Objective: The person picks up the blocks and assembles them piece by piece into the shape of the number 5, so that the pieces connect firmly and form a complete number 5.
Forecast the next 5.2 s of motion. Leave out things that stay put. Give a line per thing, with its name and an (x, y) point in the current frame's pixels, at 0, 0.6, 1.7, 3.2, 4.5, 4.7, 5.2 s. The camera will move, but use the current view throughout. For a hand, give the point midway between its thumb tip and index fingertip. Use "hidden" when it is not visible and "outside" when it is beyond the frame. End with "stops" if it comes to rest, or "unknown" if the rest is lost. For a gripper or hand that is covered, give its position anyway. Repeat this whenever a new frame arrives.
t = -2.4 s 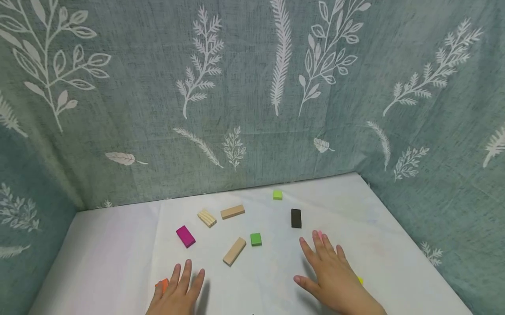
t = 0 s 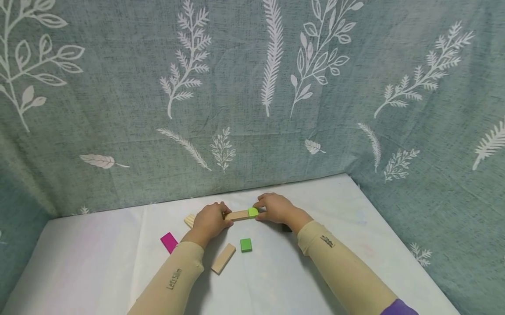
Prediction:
short striped wooden block: (191, 220) (191, 220) (191, 220) (191, 220) (205, 220) (213, 221) (220, 223)
left hand: (226, 218) (226, 215) (224, 217) (185, 230) (197, 222) (204, 222) (212, 223)
right hand: (248, 213) (249, 210) (248, 214) (270, 229) (279, 245) (276, 246) (266, 241)

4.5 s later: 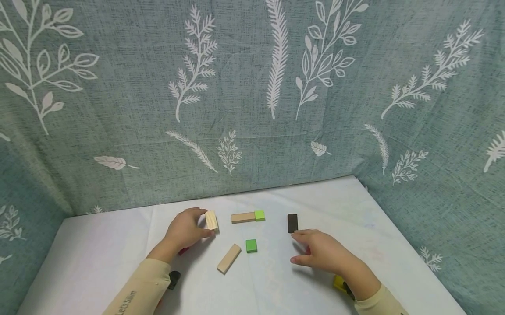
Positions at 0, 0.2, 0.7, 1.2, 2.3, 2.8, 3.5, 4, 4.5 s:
short striped wooden block: (211, 220) (219, 222) (226, 223) stops
left hand: (203, 222) (211, 222) (218, 224) stops
right hand: (284, 247) (282, 248) (271, 243) (253, 240) unknown

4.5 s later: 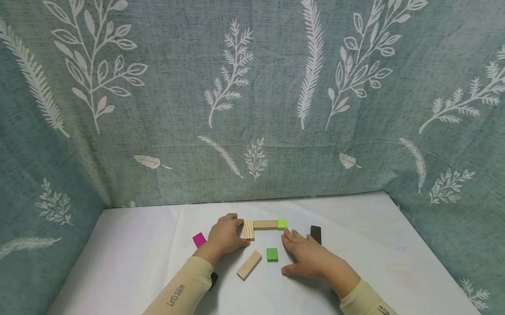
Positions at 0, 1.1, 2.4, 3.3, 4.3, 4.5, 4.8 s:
magenta block: (200, 240) (200, 240) (200, 240) (201, 243) (231, 246) (235, 248) (241, 251)
left hand: (240, 231) (237, 232) (193, 244) (193, 245) (222, 248) (227, 250) (233, 253)

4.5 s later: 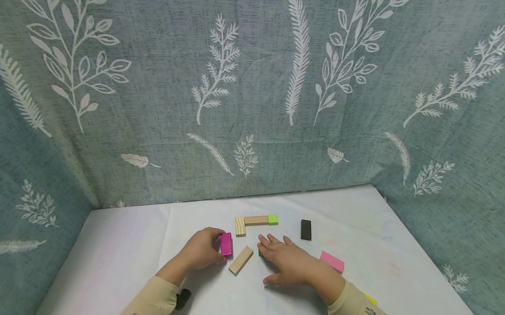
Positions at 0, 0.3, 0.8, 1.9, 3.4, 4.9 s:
magenta block: (226, 244) (232, 247) (237, 249) (240, 245) (240, 244) hidden
green square block: (260, 252) (260, 252) (260, 252) hidden (272, 243) (272, 243)
left hand: (218, 247) (225, 249) (230, 250) (229, 251) (232, 233) (232, 221)
right hand: (253, 262) (244, 271) (247, 276) unknown

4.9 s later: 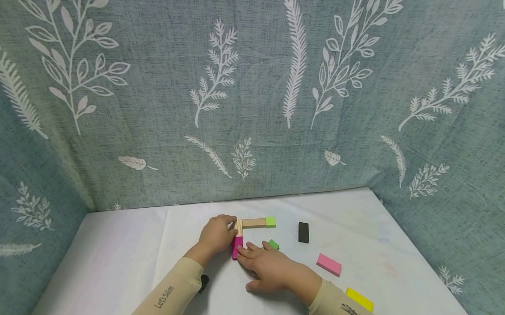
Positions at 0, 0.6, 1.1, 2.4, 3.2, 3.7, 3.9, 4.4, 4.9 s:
green square block: (273, 245) (272, 248) (298, 258) (303, 261) stops
left hand: (230, 224) (217, 226) (207, 235) (232, 237) stops

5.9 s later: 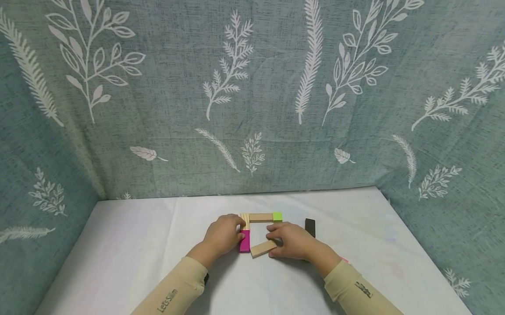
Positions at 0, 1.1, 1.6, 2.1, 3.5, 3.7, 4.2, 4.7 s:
green square block: (309, 257) (309, 257) (309, 257) (305, 256) (287, 243) stops
left hand: (238, 230) (230, 228) (232, 231) (232, 232) (234, 239) stops
right hand: (261, 244) (302, 234) (304, 259) (300, 259) (281, 247) stops

